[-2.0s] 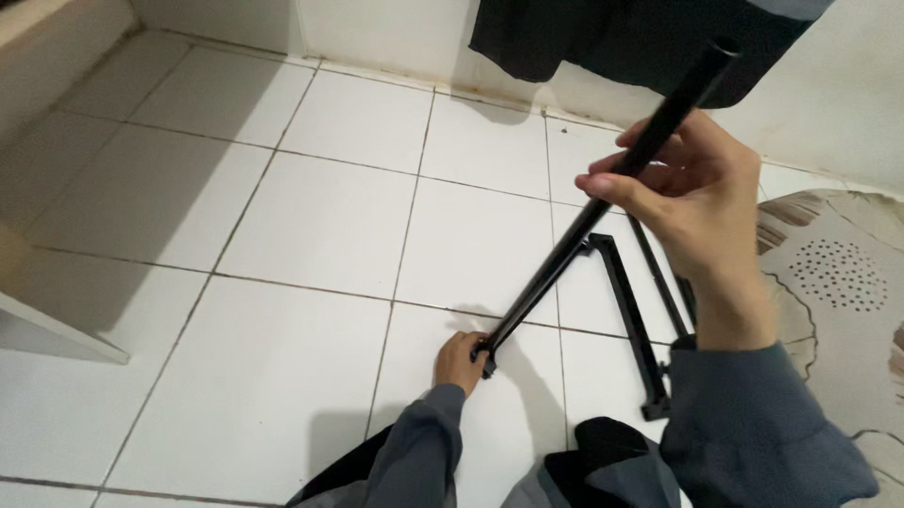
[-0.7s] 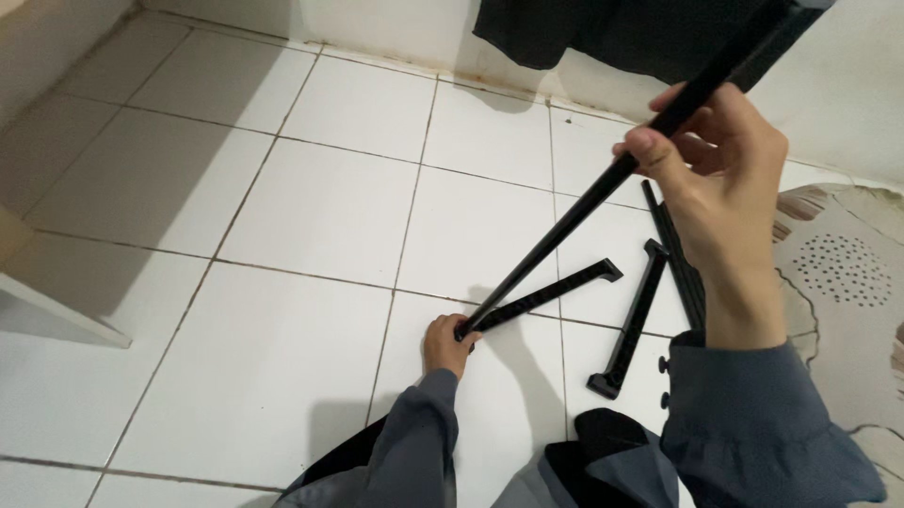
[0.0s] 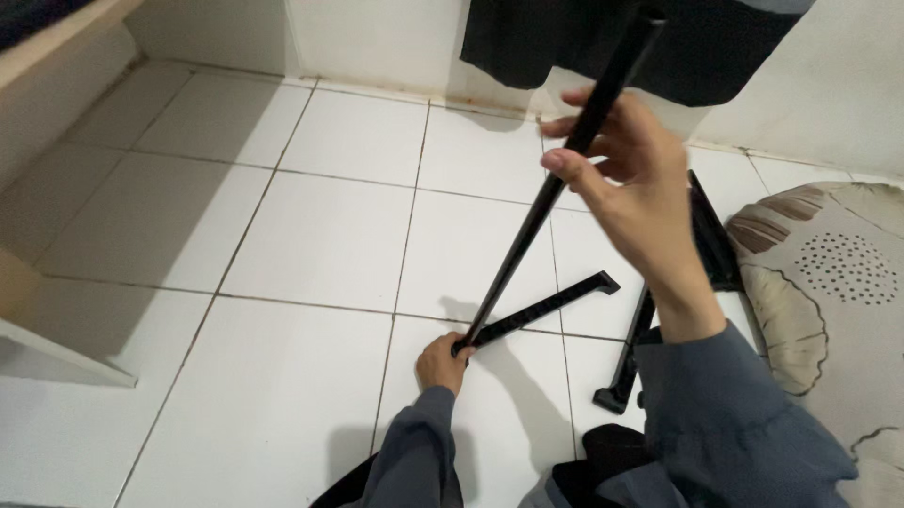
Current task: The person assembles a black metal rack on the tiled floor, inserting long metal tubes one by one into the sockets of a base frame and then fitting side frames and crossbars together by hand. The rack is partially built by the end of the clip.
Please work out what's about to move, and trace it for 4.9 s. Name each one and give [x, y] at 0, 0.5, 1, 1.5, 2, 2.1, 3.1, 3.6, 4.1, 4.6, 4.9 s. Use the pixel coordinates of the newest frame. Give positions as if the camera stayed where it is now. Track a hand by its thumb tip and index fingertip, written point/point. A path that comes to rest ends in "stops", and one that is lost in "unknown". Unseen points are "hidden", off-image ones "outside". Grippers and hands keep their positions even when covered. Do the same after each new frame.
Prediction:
long black metal tube: [557, 181] [542, 192] [517, 202] [534, 180] [525, 183] [533, 184] [541, 196] [531, 193] [531, 206] [527, 208] [533, 201]
black rack base bar: [538, 309] [532, 309] [532, 308] [533, 309] [537, 317] [538, 320] [543, 327] [542, 332] [542, 334] [546, 338] [549, 352]
left hand: [472, 349]/[461, 338] [466, 347]/[456, 339] [467, 347]/[456, 338] [466, 344]/[457, 336] [465, 346]/[457, 337] [464, 347]/[456, 338] [467, 348]/[458, 336] [468, 350]/[459, 338] [466, 354]/[459, 342] [471, 365]/[461, 338] [473, 371]/[465, 342]
right hand: [547, 158]/[567, 103] [548, 124]/[580, 44] [554, 106]/[575, 85] [573, 84]/[584, 62] [571, 81]/[578, 45] [564, 77]/[549, 34] [563, 88]/[551, 41] [541, 97]/[564, 62] [564, 113]/[555, 76] [593, 84]/[551, 52] [564, 62]/[570, 68]

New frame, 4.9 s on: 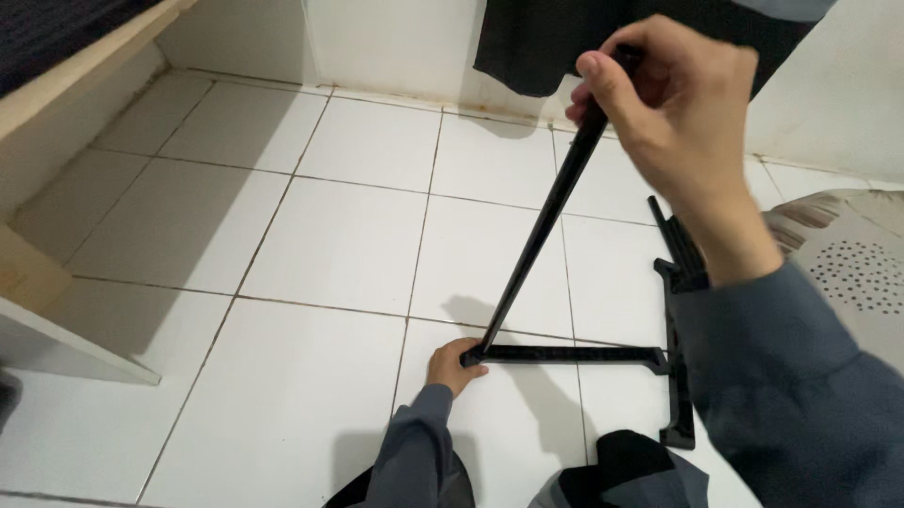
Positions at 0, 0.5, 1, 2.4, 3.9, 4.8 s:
long black metal tube: [555, 202] [554, 194] [556, 222] [559, 206] [557, 182] [557, 171]
black rack base bar: [565, 354] [559, 358] [553, 373] [560, 352] stops
left hand: [488, 371]/[480, 341] [486, 376]/[478, 344] [482, 372]/[478, 351] [480, 361]/[471, 348] [481, 362]/[473, 344] [483, 353]/[476, 338]
right hand: [591, 61]/[596, 67] [616, 12]/[613, 96] [582, 75]/[598, 148] [547, 162]/[558, 221] [600, 37]/[592, 110] [614, 41]/[596, 115]

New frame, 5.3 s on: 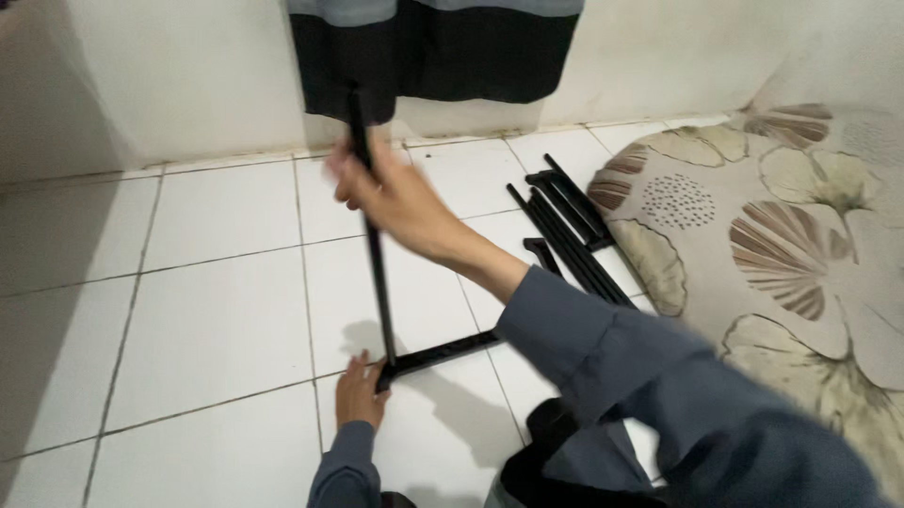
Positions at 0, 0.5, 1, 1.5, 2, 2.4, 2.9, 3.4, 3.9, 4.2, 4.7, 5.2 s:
long black metal tube: [373, 233] [364, 177] [364, 177] [293, 194] [310, 152] [280, 166] [294, 189] [313, 205] [394, 205] [415, 201] stops
black rack base bar: [455, 350] [462, 345] [454, 334] [422, 354] [386, 395] [378, 383] [377, 341] [366, 326] [406, 315] stops
long black metal tube: hidden [596, 258] [596, 258] [596, 258] [623, 259] [605, 164] [509, 179] [414, 216] [405, 221] [407, 230] [403, 244] [385, 252]
left hand: [388, 394]/[382, 357] [380, 385]/[369, 362] [464, 365]/[454, 330] [420, 362]/[417, 341] [406, 377]/[396, 369] [468, 430]/[409, 406] [438, 407]/[396, 383] [390, 401]/[365, 390] [393, 388]/[374, 370] [385, 385]/[370, 377] [384, 386]/[365, 374] [385, 388]/[358, 368]
right hand: [339, 178]/[344, 166] [606, 342]/[605, 331] [623, 323]/[622, 305] [604, 332]/[635, 333] [639, 305]/[645, 295] [558, 244]/[561, 222] [468, 243]/[470, 242] [389, 322]/[394, 311] [381, 329]/[384, 319] [380, 334]/[382, 323] [379, 337]/[380, 329] [375, 347]/[373, 338]

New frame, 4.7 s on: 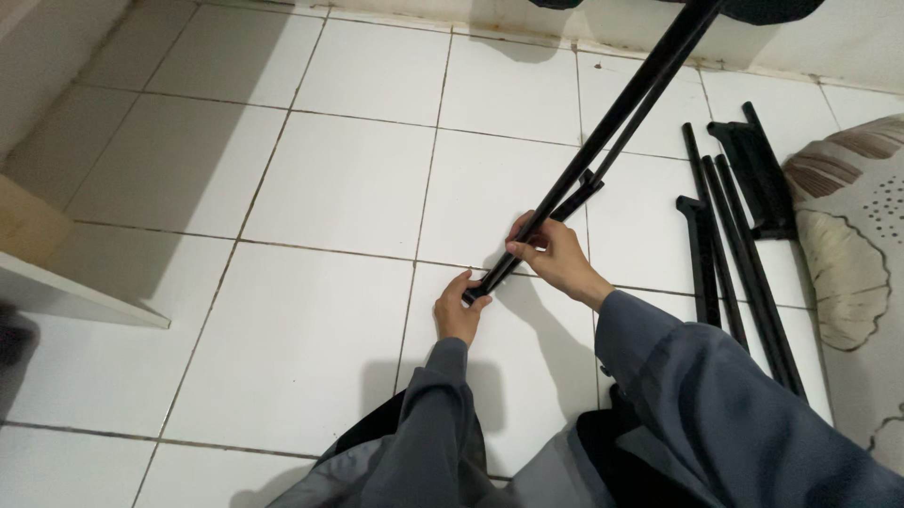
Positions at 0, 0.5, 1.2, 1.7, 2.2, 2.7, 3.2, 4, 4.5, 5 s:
long black metal tube: [653, 96] [656, 93] [667, 84] [695, 40] outside [697, 37] [709, 36] [617, 154] outside [787, 52]
black rack base bar: [534, 237] [534, 239] [537, 236] [535, 236] [535, 238] [534, 238] [540, 245] [539, 232] [544, 237] [545, 258]
long black metal tube: [593, 147] [570, 150] [546, 131] [565, 91] [557, 63] [547, 107] [568, 97] [581, 87] [563, 90] [526, 122]
left hand: [488, 298]/[474, 279] [488, 300]/[469, 272] [488, 299]/[469, 272] [488, 295]/[476, 283] [485, 298]/[473, 285] [497, 276]/[486, 264] [501, 276]/[492, 260] [487, 294]/[474, 275] [493, 301]/[484, 275] [487, 309]/[480, 291]
right hand: [508, 247]/[512, 239] [501, 255]/[503, 246] [489, 259]/[495, 252] [553, 113]/[529, 81] outside outside outside outside outside/[655, 9] outside/[595, 48]

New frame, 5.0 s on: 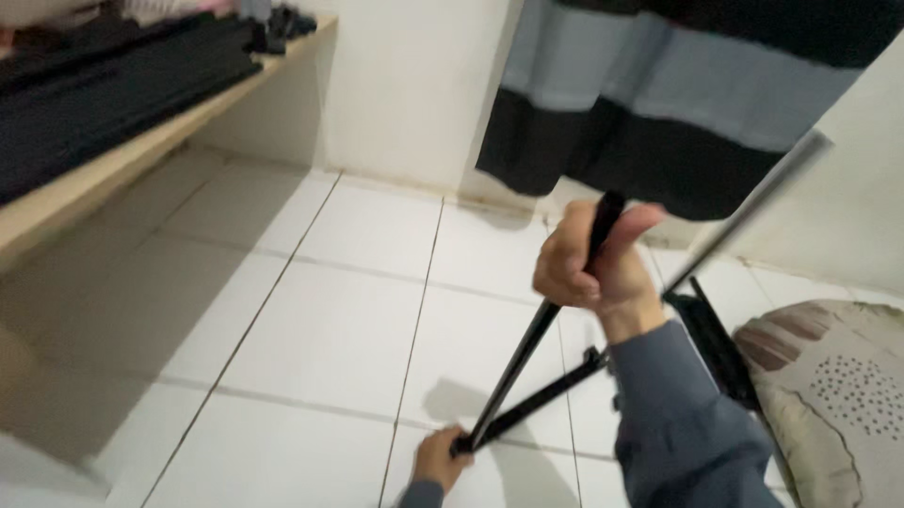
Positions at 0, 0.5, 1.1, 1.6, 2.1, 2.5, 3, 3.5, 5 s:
long black metal tube: [718, 243] [674, 239] [729, 315] [732, 278] [763, 312] [787, 325] [794, 300] [777, 321] [777, 295]
black rack base bar: [531, 405] [524, 401] [551, 412] [546, 413] [562, 424] [565, 441] [551, 445] [574, 434] [558, 426]
long black metal tube: [544, 319] [537, 309] [573, 302] [566, 325] [603, 295] [560, 339] [558, 324] [584, 317] [581, 310]
left hand: [473, 460]/[466, 439] [469, 450]/[464, 429] [482, 456]/[479, 432] [476, 452]/[474, 430] [482, 462]/[481, 440] [476, 458]/[480, 433] [477, 465]/[482, 436] [492, 465]/[489, 437] [486, 446]/[486, 427]
right hand: [669, 199]/[586, 259] [601, 193]/[558, 226] [641, 240]/[610, 276] [676, 264]/[577, 270] [658, 208]/[645, 231] [661, 225]/[605, 273] [600, 180]/[593, 228] [682, 197]/[621, 238] [650, 222]/[599, 247]

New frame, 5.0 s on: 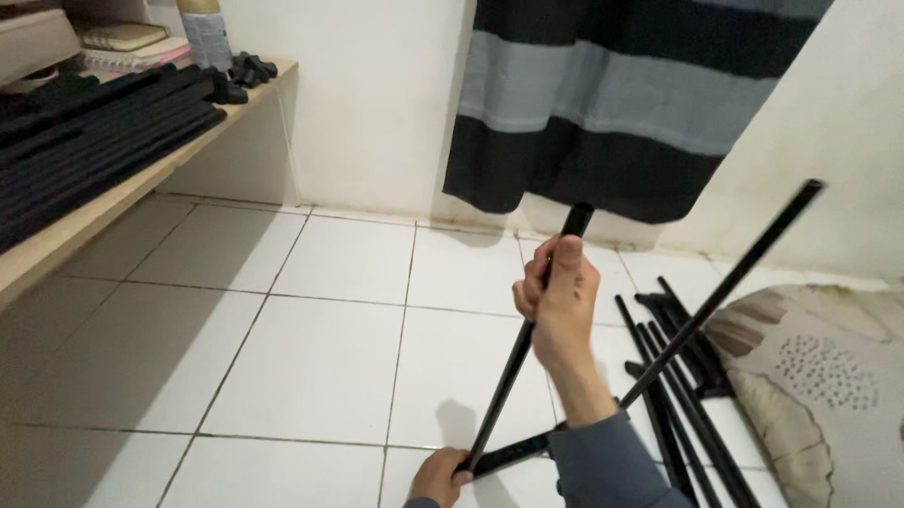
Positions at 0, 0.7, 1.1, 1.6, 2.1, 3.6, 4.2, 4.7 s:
long black metal tube: [718, 298] [727, 295] [739, 314] [738, 292] [649, 279] [586, 281] [511, 237] [452, 221]
black rack base bar: [534, 446] [546, 448] [549, 455] [548, 437] [515, 434] [488, 424] [428, 405] [387, 399]
long black metal tube: [525, 339] [522, 322] [534, 347] [550, 347] [467, 332] [348, 318] hidden hidden
black rack base bar: [664, 440] [664, 440] [664, 440] [664, 440] [664, 440] [672, 472] [623, 423] [612, 426]
left hand: [465, 476]/[464, 456] [513, 370]/[506, 390] [544, 408]/[526, 415] [571, 365]/[536, 384] [486, 291]/[482, 297] [523, 448]/[543, 411] [409, 429]/[445, 398] [380, 418]/[403, 397]
right hand: [576, 253]/[538, 277] [503, 449]/[505, 416] [494, 490]/[488, 464] [493, 477]/[485, 454] [455, 466]/[444, 442] outside/[663, 473] [618, 460]/[626, 422] [721, 501]/[730, 459]

